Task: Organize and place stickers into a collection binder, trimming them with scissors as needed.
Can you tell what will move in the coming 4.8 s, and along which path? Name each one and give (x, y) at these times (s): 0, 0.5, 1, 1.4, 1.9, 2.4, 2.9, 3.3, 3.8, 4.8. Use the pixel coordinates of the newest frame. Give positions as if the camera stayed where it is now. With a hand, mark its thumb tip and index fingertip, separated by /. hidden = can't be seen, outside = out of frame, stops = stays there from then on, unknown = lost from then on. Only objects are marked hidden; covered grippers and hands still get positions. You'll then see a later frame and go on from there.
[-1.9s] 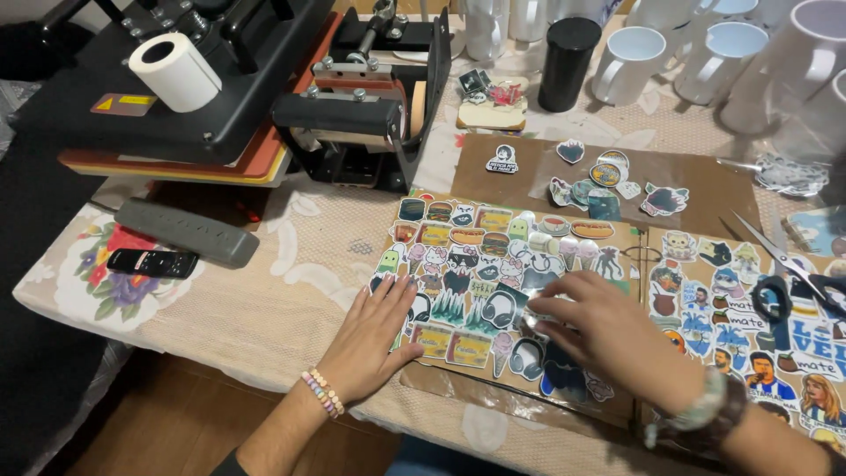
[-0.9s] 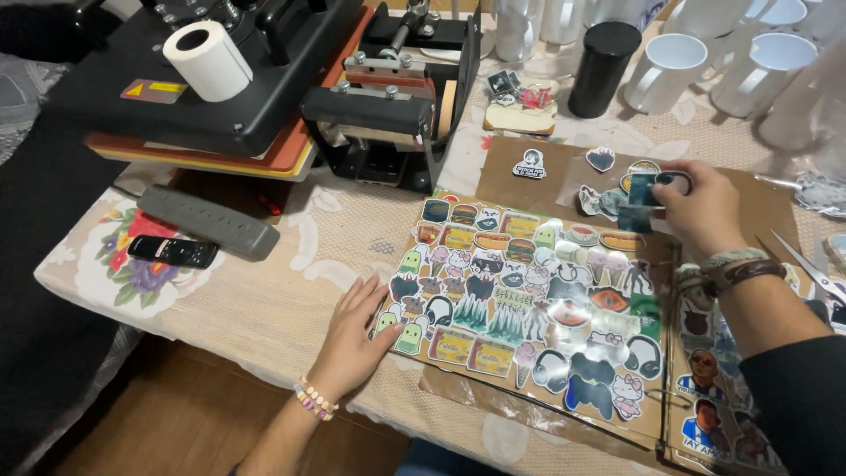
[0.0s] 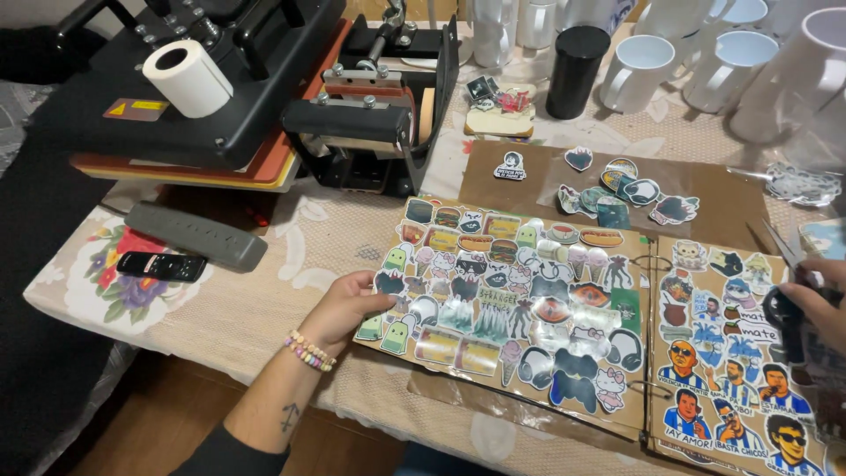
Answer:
black-handled scissors: (796, 274) (794, 272) (801, 269) outside outside outside outside outside outside outside
sticker binder with brown pages: (653, 338) (650, 334) (648, 333) (645, 335) (624, 335) (541, 326) (594, 335) (647, 334) stops
left hand: (398, 304)/(397, 289) (395, 303)/(392, 291) (373, 273)/(378, 273) (376, 270)/(387, 271) (364, 290)/(371, 273) (344, 277)/(337, 265) (414, 282)/(373, 255) (756, 361)/(765, 336) outside (643, 265)/(652, 263)
right hand: (783, 283)/(798, 262) (788, 293)/(800, 258) (792, 294)/(815, 263) outside outside outside outside outside outside outside

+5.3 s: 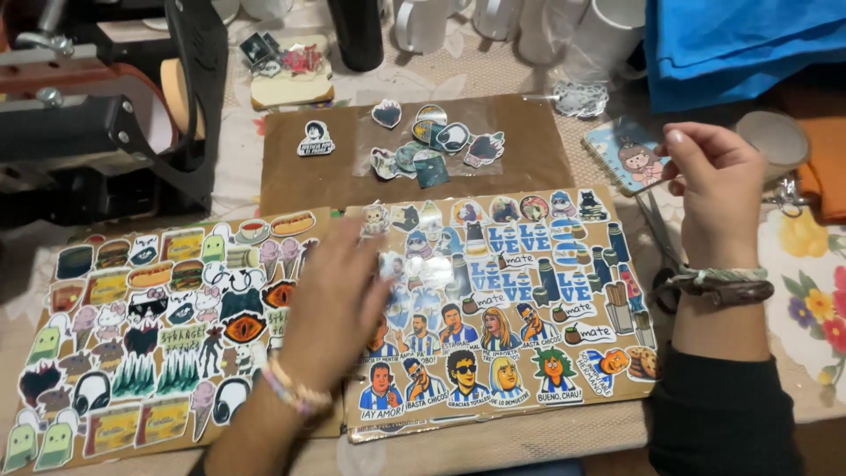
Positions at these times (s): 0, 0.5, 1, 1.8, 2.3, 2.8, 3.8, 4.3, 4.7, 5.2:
sticker binder with brown pages: (349, 320) (349, 320) (349, 320) (371, 330) (361, 325) (356, 325) (378, 317) (357, 325) (344, 327) (356, 316)
piece of clear tape: (650, 132) (665, 134) (644, 141) (650, 144) (652, 138) (642, 142) (617, 136) (622, 135) (558, 187) (469, 261)
left hand: (399, 290)/(393, 256) (520, 418)/(506, 343) (558, 399)/(563, 361) (605, 375)/(609, 364) (493, 317)/(485, 291) (395, 303)/(383, 276) (193, 403)/(129, 373) (73, 462)/outside (73, 472)/outside outside/(24, 470)
right hand: (668, 138)/(665, 134) (685, 135)/(684, 129) (650, 162)/(640, 151) (661, 163)/(647, 153) (659, 164)/(646, 154) (647, 166)/(635, 155) (619, 159)/(609, 149) (637, 154)/(624, 146) unknown

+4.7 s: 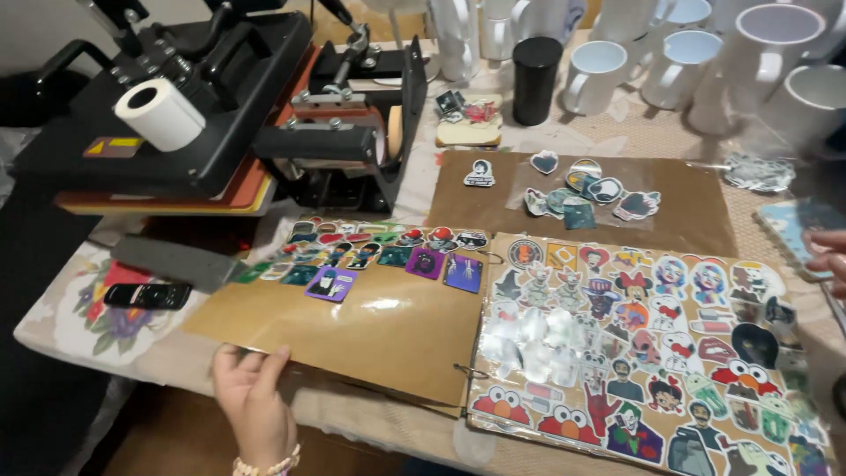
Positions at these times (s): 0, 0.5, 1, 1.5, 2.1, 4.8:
sticker binder with brown pages: (478, 324) (487, 321) (486, 321) (486, 321) (481, 322) (488, 309)
piece of clear tape: (735, 256) (615, 301) (833, 441) (831, 419) hidden hidden
left hand: (286, 348)/(252, 336) (278, 355)/(251, 340) (355, 347)/(332, 328) (484, 377)/(467, 376) (485, 363)/(486, 368) (506, 394)/(491, 385)

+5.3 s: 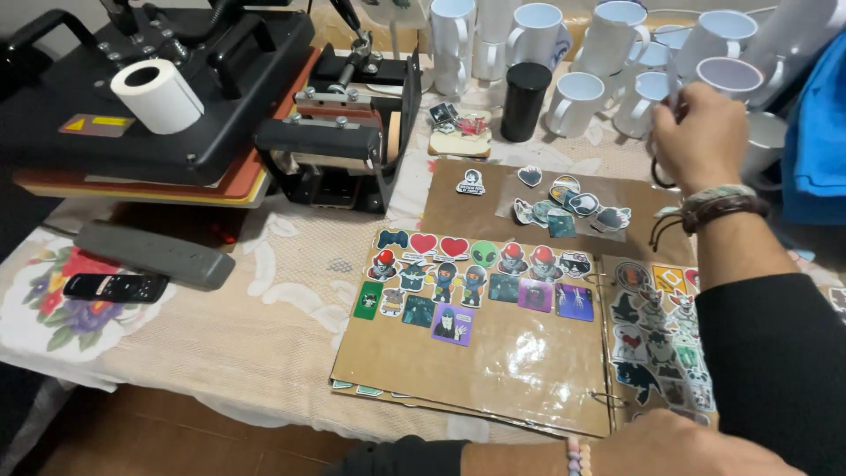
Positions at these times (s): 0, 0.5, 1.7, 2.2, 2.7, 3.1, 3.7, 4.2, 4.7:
black-handled scissors: (665, 139) (729, 135) (750, 236) (724, 254) (693, 240) (666, 229) (659, 227) (688, 226) (688, 226)
strip of clear tape: hidden hidden hidden (361, 199) (366, 173) (362, 183) (363, 179) (480, 265) (578, 304)
right hand: (659, 104)/(666, 118) (724, 113)/(715, 120) (730, 239)/(723, 223) (713, 254)/(713, 245) (689, 241)/(682, 229) (658, 227)/(672, 237) (664, 228)/(666, 225) (637, 274)/(627, 252) (610, 292)/(586, 286)

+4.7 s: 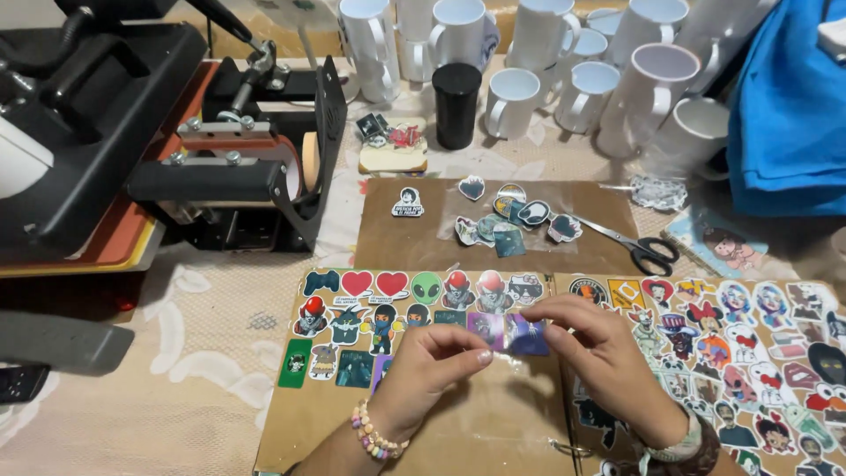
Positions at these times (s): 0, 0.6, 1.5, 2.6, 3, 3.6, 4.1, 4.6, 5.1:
strip of clear tape: (516, 344) (502, 351) (511, 361) (510, 366) (508, 364) (503, 358) (506, 361) (502, 359) (508, 363)
left hand: (490, 359)/(488, 355) (485, 354)/(485, 347) (488, 373)/(499, 372) (480, 381)/(493, 377) (480, 376)/(490, 375) (484, 358)/(476, 318) (486, 363)/(484, 326) (484, 361)/(485, 346) (481, 363)/(486, 352)
right hand: (547, 331)/(523, 321) (527, 357)/(523, 349) (532, 356)/(525, 356) (528, 362)/(523, 367) (526, 362)/(521, 369) (523, 378)/(522, 357) (526, 368)/(520, 360) (530, 369)/(521, 359) (546, 382)/(529, 370)

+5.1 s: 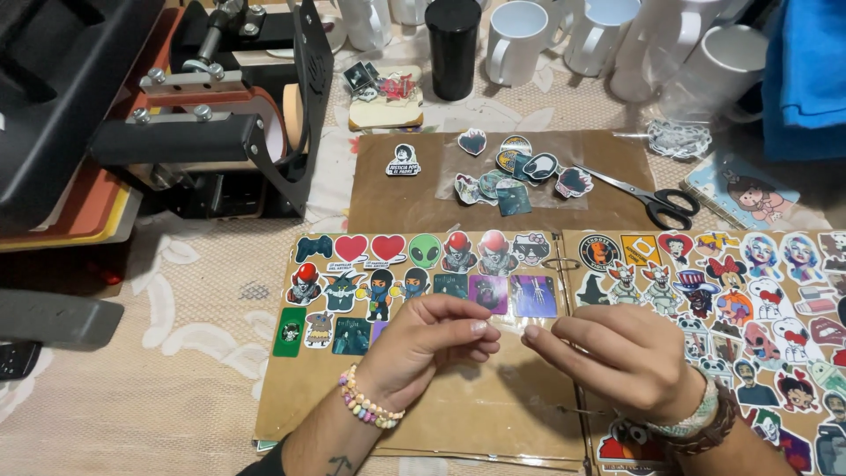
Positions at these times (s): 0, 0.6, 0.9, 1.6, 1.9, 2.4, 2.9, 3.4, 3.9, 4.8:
black-handled scissors: (648, 197) (648, 197) (648, 197) (648, 197) (648, 197) (648, 197) (634, 190) (632, 188) (683, 225) (546, 408)
strip of clear tape: (510, 327) (515, 326) (513, 329) (511, 322) (506, 318) (513, 320) (497, 304) (493, 295) (495, 303) (530, 359)
left hand: (482, 327)/(487, 315) (508, 358)/(502, 311) (503, 340)/(502, 326) (488, 320)/(496, 324) (483, 310)/(490, 298) (499, 331)/(497, 323) (483, 312)/(486, 298) (478, 303)/(483, 293) (474, 307)/(483, 299) (513, 359)/(519, 357)
right hand: (551, 345)/(533, 333) (536, 340)/(537, 330) (532, 340)/(536, 329) (523, 344)/(524, 315) (525, 336)/(525, 322) (537, 331)/(543, 279) (658, 215)/(637, 193) (667, 201)/(647, 198) (633, 265)/(651, 228) (535, 444)/(528, 445)

